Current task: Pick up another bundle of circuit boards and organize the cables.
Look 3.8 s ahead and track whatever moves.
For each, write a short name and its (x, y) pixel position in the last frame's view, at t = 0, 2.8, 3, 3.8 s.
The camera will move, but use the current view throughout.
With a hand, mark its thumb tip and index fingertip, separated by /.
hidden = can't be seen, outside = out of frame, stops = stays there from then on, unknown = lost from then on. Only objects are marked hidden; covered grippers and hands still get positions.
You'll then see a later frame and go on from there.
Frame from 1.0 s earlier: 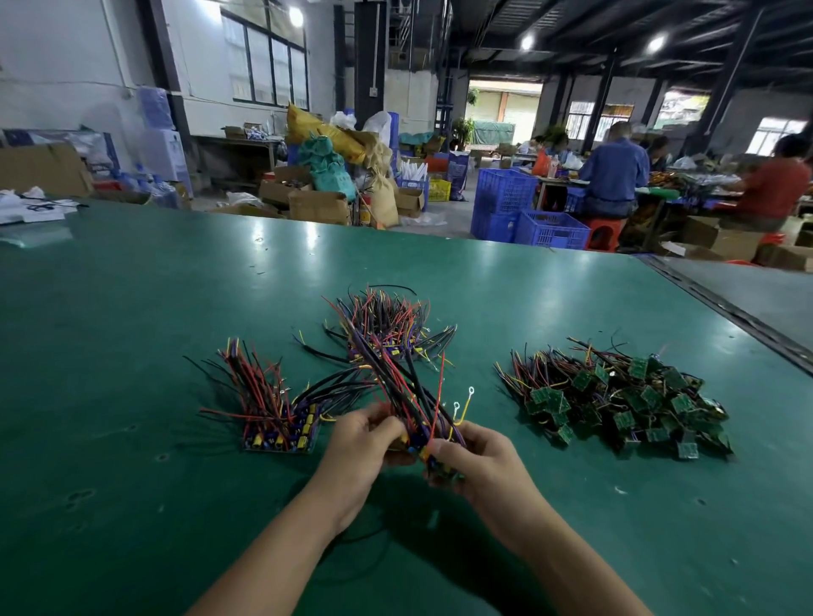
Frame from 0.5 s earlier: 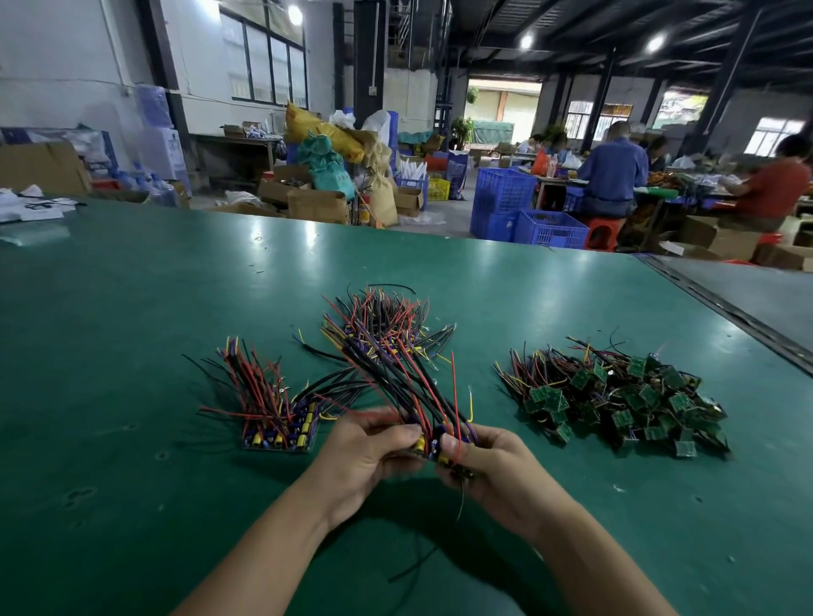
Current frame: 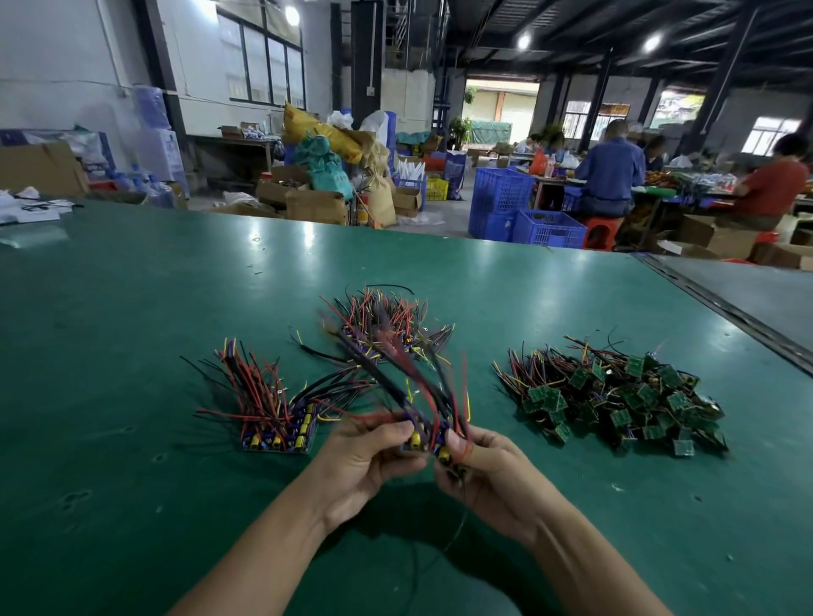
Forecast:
wired circuit board bundle: (445, 438) (401, 400) stops
pair of small wired circuit boards: (409, 429) (432, 443) stops
right hand: (439, 439)/(428, 436) (437, 422)/(432, 428) (439, 431)/(428, 435) (439, 443)/(435, 446)

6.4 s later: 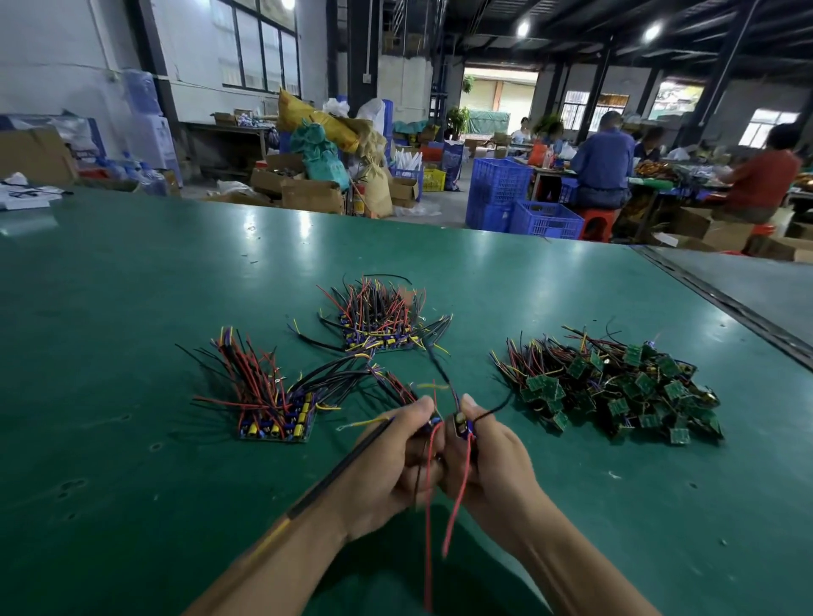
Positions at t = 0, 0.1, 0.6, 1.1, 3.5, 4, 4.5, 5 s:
pair of small wired circuit boards: (446, 425) (445, 422) (444, 411) (443, 422) (468, 431) (452, 424) (436, 417) (419, 410)
right hand: (456, 400)/(465, 456) (459, 394)/(465, 459) (472, 400)/(447, 421) (447, 442)/(448, 392) (452, 421)/(440, 407) unknown

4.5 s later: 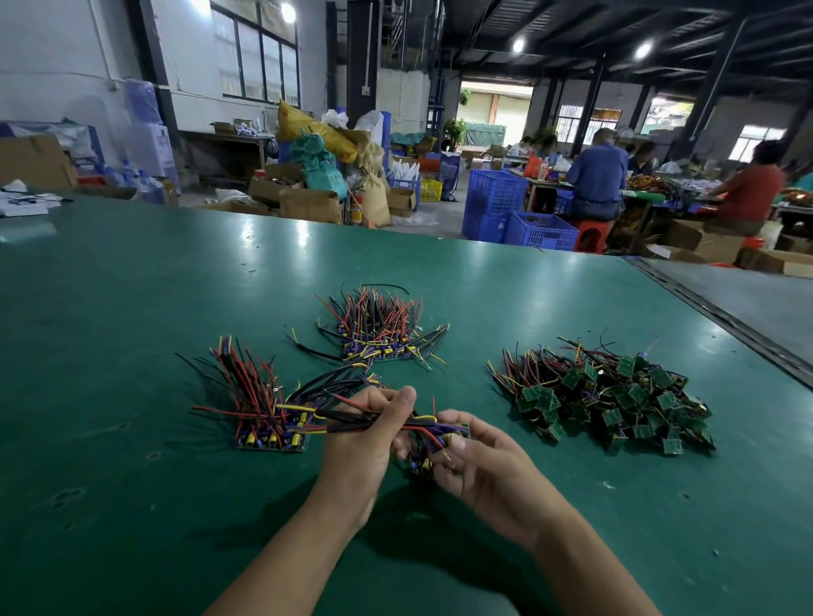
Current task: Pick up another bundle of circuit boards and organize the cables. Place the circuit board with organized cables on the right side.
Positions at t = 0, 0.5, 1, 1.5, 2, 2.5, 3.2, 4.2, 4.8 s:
wired circuit board bundle: (420, 457) (420, 457) (420, 457) (420, 457) (420, 457) (420, 457) (461, 414) (436, 416) (459, 420)
pair of small wired circuit boards: (434, 427) (417, 420) (412, 429) (458, 393) (555, 367) (549, 382) hidden hidden hidden

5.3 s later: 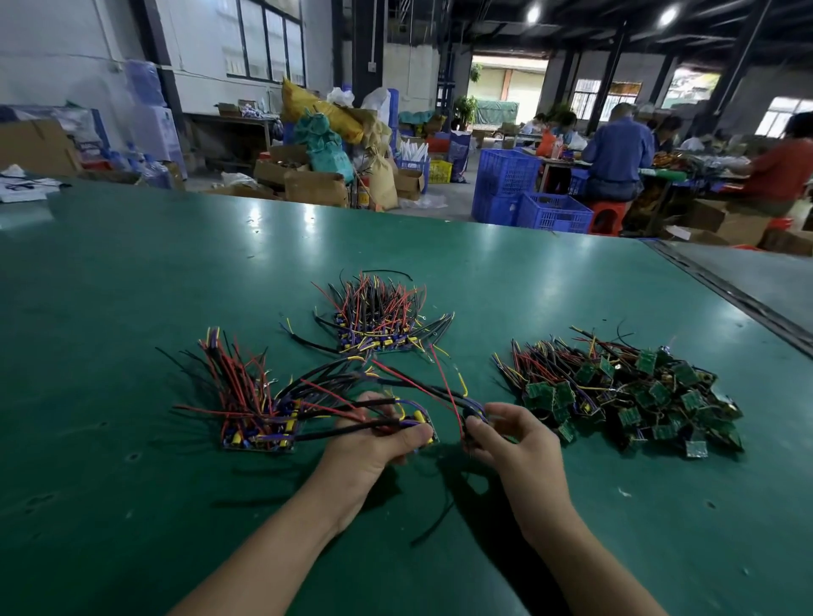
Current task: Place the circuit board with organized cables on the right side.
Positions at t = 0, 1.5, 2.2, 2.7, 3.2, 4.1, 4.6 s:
wired circuit board bundle: (467, 417) (394, 397) stops
pair of small wired circuit boards: (404, 423) (444, 419) (440, 422) (436, 425) (435, 427) (438, 428) (432, 435)
left hand: (431, 437)/(408, 420) (427, 424)/(417, 421) (436, 432)/(441, 427) (430, 430)/(442, 425) (428, 426)/(432, 412) (454, 431)/(436, 396) (484, 474)/(456, 421)
right hand: (468, 419)/(479, 413) (458, 426)/(462, 418) (438, 438)/(434, 433) (442, 436)/(434, 433) (440, 432)/(438, 411) (437, 443)/(423, 429) (430, 467)/(416, 463)

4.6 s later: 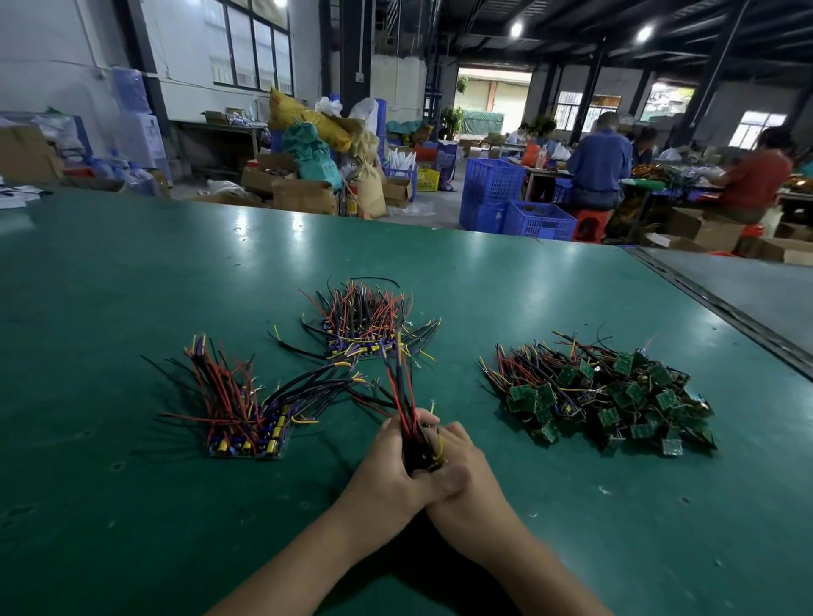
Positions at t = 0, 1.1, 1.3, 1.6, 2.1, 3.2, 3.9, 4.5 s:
wired circuit board bundle: (380, 401) (380, 401) (380, 401) (413, 448) (403, 436) (425, 428) stops
pair of small wired circuit boards: (418, 438) (469, 390) (530, 347) (543, 367) hidden hidden hidden hidden
left hand: (468, 474)/(442, 424) (377, 388)/(390, 398) (418, 440)/(407, 419) (443, 472)/(423, 429) (419, 456)/(416, 424) (406, 439)/(404, 417) (411, 443)/(407, 442) (414, 420)/(400, 448)
right hand: (416, 470)/(402, 466) (468, 405)/(467, 389) (522, 358)/(522, 349) (549, 367)/(559, 377) (502, 366)/(504, 363) (428, 451)/(424, 454) (437, 439)/(433, 451) (439, 438)/(439, 441)

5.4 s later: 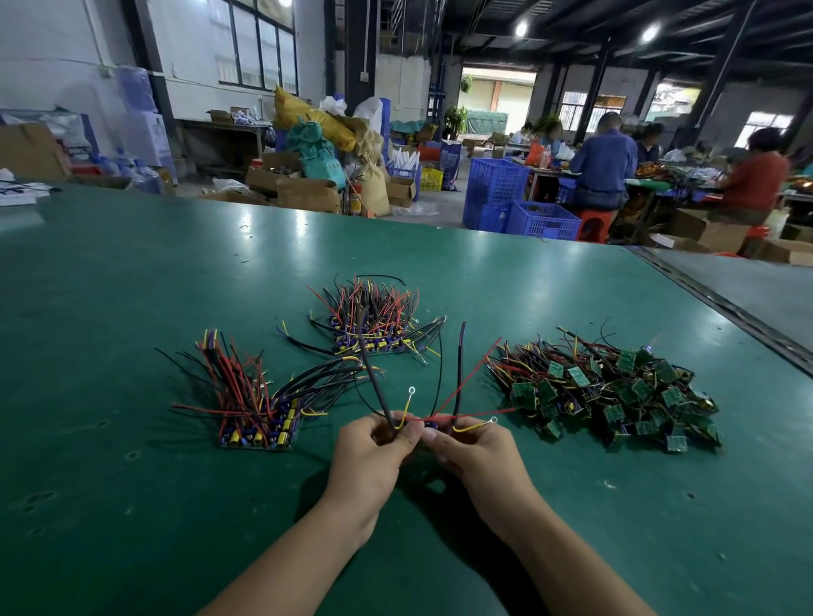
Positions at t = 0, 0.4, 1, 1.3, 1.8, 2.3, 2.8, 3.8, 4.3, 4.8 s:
wired circuit board bundle: (429, 422) (424, 424) (431, 425) (438, 424) (444, 420) (463, 423) (428, 435) (393, 435) (393, 429) (549, 323)
left hand: (418, 424)/(420, 424) (413, 424)/(423, 426) (422, 419)/(418, 412) (423, 434)/(390, 412) (436, 419)/(418, 403) (444, 419)/(430, 409) (449, 427)/(409, 363) (380, 380)/(366, 391) (379, 382)/(367, 388) (381, 381)/(384, 382)
right hand: (419, 436)/(412, 427) (419, 436)/(408, 433) (427, 429)/(433, 414) (436, 437)/(449, 424) (420, 427)/(446, 422) (423, 437)/(451, 428) (392, 475)/(407, 429) (418, 440)/(400, 419) (410, 450)/(403, 438) (540, 331)/(545, 314)

